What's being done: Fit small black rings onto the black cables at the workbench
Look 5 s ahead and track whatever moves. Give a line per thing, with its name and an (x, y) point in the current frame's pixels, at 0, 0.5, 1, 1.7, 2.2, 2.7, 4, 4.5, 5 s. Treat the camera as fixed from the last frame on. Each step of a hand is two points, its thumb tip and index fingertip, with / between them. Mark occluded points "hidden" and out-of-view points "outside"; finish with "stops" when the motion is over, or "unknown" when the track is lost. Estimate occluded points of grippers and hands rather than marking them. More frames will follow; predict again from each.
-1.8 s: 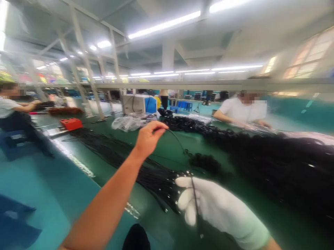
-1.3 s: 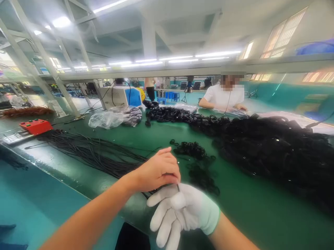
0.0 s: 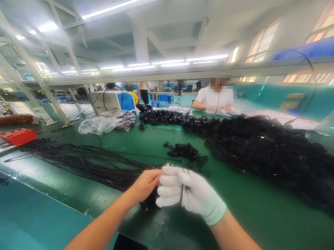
black cable: (182, 194) (170, 203) (179, 189) (176, 196) (168, 204) (174, 186) (167, 201) (163, 209) (164, 216)
left hand: (165, 174)/(165, 184) (168, 187)/(166, 185) unknown
right hand: (180, 174)/(173, 177) (170, 200)/(152, 201) (177, 172)/(174, 175) unknown

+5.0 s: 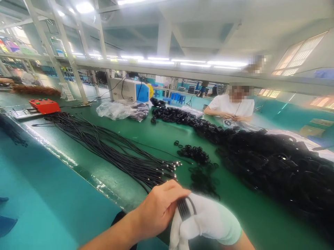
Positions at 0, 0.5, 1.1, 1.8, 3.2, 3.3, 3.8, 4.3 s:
black cable: (184, 210) (181, 201) (184, 192) (184, 190) (215, 176) (218, 177) (209, 171) (209, 184)
small black ring: hidden hidden hidden hidden hidden (191, 162) (197, 169) (197, 184)
left hand: (179, 198)/(192, 194) (177, 188)/(188, 191) (176, 178)/(184, 174) (176, 182)/(179, 177) (183, 161)/(183, 163) (186, 164)/(187, 165) (195, 168)/(193, 172) (187, 173)/(185, 178)

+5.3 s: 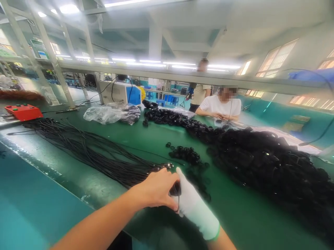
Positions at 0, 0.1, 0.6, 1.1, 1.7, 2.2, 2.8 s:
black cable: (175, 189) (176, 189) (187, 185) (177, 187) (174, 181) (172, 185) (171, 186)
small black ring: (178, 199) (176, 199) (179, 180) hidden hidden hidden hidden
left hand: (176, 207)/(179, 187) (173, 204)/(174, 191) (173, 185)/(175, 185) (175, 177)/(186, 174) (172, 176)/(172, 180) (174, 185)/(170, 188) (165, 177)/(173, 177)
right hand: (168, 198)/(177, 166) (169, 198)/(174, 169) (184, 199)/(176, 177) (182, 186)/(170, 181) (174, 188)/(170, 175) (172, 191)/(166, 178) (172, 193)/(166, 178)

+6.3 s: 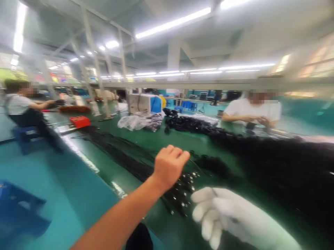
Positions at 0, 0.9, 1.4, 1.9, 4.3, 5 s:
black cable: (201, 172) (240, 194) (232, 213) (235, 208) (216, 202) (208, 211)
left hand: (183, 160)/(187, 159) (196, 180)/(195, 187) (220, 200)/(218, 203) (197, 178)/(196, 186) (200, 213)/(199, 220) (186, 192)/(187, 200)
right hand: (208, 199)/(195, 202) (293, 178)/(285, 180) (235, 189)/(215, 185) (249, 186)/(238, 188) (218, 185)/(206, 178) (210, 195)/(200, 187)

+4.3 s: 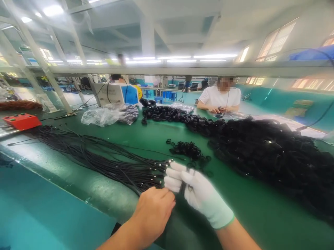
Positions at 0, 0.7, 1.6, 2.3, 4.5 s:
black cable: (183, 187) (177, 197) (171, 207) (174, 213) (142, 215)
left hand: (170, 200)/(169, 208) (158, 183)/(160, 190) (169, 192)/(165, 187) (167, 194)/(167, 194) (139, 204)/(149, 196)
right hand: (184, 172)/(175, 166) (176, 183)/(168, 176) (168, 193)/(159, 195) (172, 202)/(163, 206) (130, 248)/outside

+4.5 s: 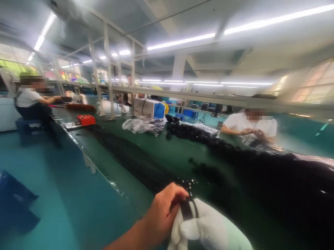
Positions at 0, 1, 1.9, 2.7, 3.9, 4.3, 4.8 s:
black cable: (187, 210) (199, 207) (203, 206) (239, 198) (207, 216) (215, 203) (209, 200)
small black ring: hidden hidden hidden hidden hidden (207, 197) (208, 207)
left hand: (182, 202)/(190, 198) (193, 193)/(205, 199) (197, 197)/(196, 194) (211, 212)/(213, 215) (199, 232)/(199, 230) (202, 209)/(209, 190) (202, 206)/(202, 208)
right hand: (182, 228)/(174, 236) (194, 221)/(185, 188) (197, 205)/(193, 209) (235, 188)/(227, 184) (165, 200)/(161, 182) (209, 211)/(200, 191) (204, 209)/(200, 190)

